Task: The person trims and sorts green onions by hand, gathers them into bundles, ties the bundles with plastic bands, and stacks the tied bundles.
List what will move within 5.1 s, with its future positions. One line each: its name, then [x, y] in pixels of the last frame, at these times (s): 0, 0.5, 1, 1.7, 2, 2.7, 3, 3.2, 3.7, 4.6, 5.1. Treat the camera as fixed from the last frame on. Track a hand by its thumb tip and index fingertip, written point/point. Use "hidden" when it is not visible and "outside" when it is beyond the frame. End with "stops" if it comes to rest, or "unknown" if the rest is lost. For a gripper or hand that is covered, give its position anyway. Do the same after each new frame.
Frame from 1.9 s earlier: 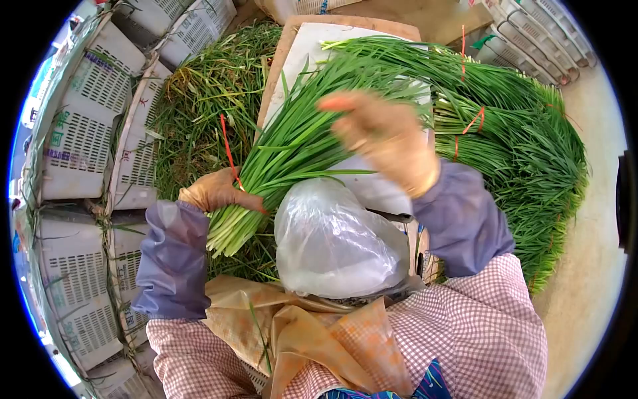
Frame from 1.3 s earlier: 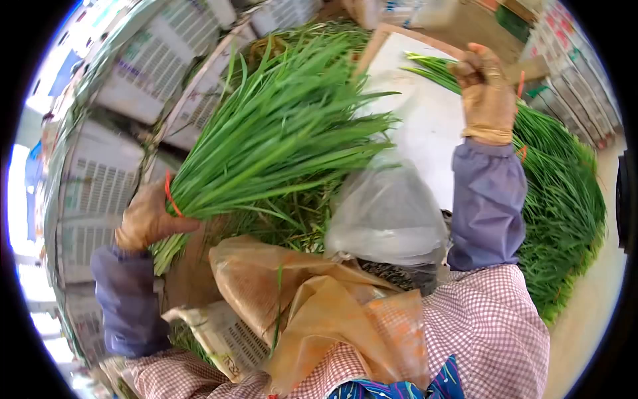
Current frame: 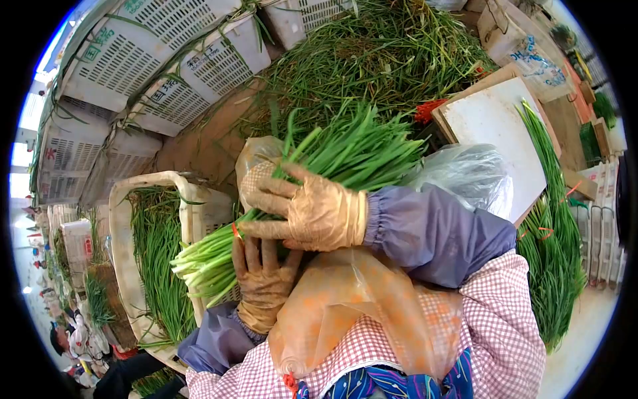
tied bundle of green onions: [309, 185] [256, 238] [271, 168] [408, 166] [464, 137] [557, 321] [579, 306] [570, 303] [570, 287] hidden hidden
left hand: [290, 255]/[296, 232] [275, 270]/[257, 243] [288, 203]/[259, 151] [401, 204]/[385, 160] [506, 170]/[505, 117] [478, 287]/[484, 256] [492, 172]/[484, 148] [456, 144]/[452, 135] [466, 184]/[451, 159] [380, 190]/[371, 173] [375, 193]/[370, 175]
right hand: [292, 235]/[251, 208] [323, 227]/[304, 180] [386, 234]/[377, 198] [575, 87]/[539, 33] [464, 253]/[516, 148] [557, 322]/[558, 304] [585, 329]/[583, 317] [565, 315]/[557, 321] [539, 277]/[539, 273] [448, 101]/[449, 96] [442, 99]/[444, 95]

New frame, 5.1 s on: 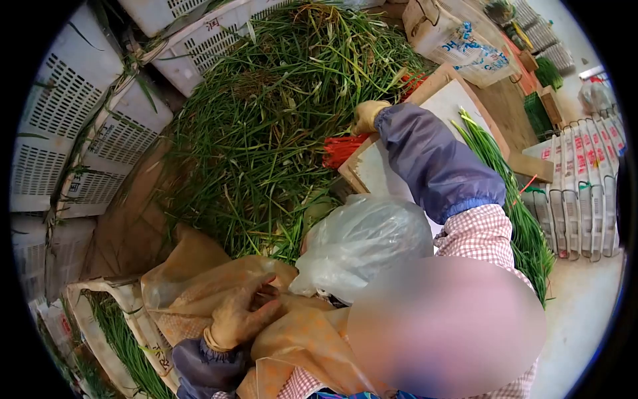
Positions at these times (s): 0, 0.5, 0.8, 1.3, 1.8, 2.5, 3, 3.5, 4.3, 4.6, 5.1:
red plastic band: hidden [348, 88] [419, 70] [436, 156] stops
small bunch of trimmed green onions: [486, 150] [486, 150] [486, 150] [493, 160] [476, 143] hidden hidden hidden hidden hidden hidden
handful of untrimmed green onions: hidden hidden hidden hidden hidden hidden hidden [130, 370] [93, 362] [102, 371] [90, 347]
left hand: [278, 306]/[271, 279] [285, 301]/[278, 275] [283, 285]/[276, 262] [313, 273]/[307, 248] [322, 280]/[311, 255] [152, 388]/[145, 379] outside outside outside [113, 388]/[107, 392] [98, 352]/[87, 346]
right hand: [357, 136]/[360, 128] [355, 103]/[355, 106] [413, 86]/[409, 92] [457, 140]/[473, 119] [478, 147]/[484, 130] [196, 223]/[177, 188] [142, 388]/[137, 386] [140, 376]/[129, 373] [107, 366]/[100, 360] [117, 372]/[108, 367] [92, 356]/[82, 344]

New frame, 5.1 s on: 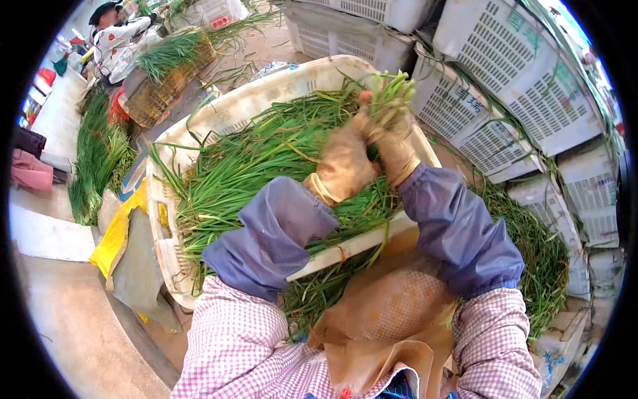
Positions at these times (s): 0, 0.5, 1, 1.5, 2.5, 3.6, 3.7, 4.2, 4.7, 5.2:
handful of untrimmed green onions: [379, 125] [494, 294] [483, 345] [447, 300] [500, 225] [505, 206] [450, 256] [538, 225] [447, 306] [396, 296]
clump of onion leaf scraps: hidden hidden [526, 298] [526, 298] [498, 245] [537, 276] stops
left hand: [382, 147]/[374, 115] [612, 208]/[588, 154] [501, 352]/[494, 338] [476, 300]/[464, 301] [496, 251]/[493, 256] [501, 210]/[500, 199] [456, 219]/[454, 210] [523, 236]/[529, 218] [354, 353]/[356, 331] [344, 354]/[352, 335]
right hand: [359, 121]/[367, 100] [585, 257]/[579, 233] [525, 302]/[511, 296] [470, 273]/[442, 268] [468, 259]/[470, 253] [450, 250]/[445, 246] [438, 259]/[432, 257] [512, 275]/[499, 248] [520, 262]/[513, 253] [519, 268]/[535, 256]

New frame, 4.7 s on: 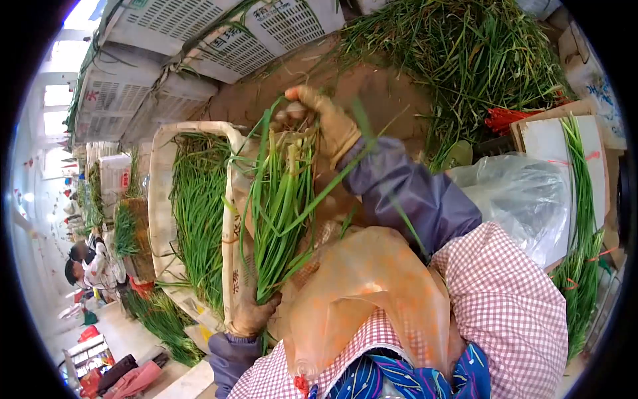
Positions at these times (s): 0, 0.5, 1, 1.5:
handful of untrimmed green onions: [281, 209] [292, 223] [296, 231] [300, 236]
left hand: [277, 295]/[270, 278] [290, 299]/[284, 280] [296, 302]/[278, 276] [282, 295]/[266, 268]
right hand: [300, 90]/[287, 96] [383, 64]/[385, 32] [363, 70]/[367, 59] [270, 180]/[269, 155]

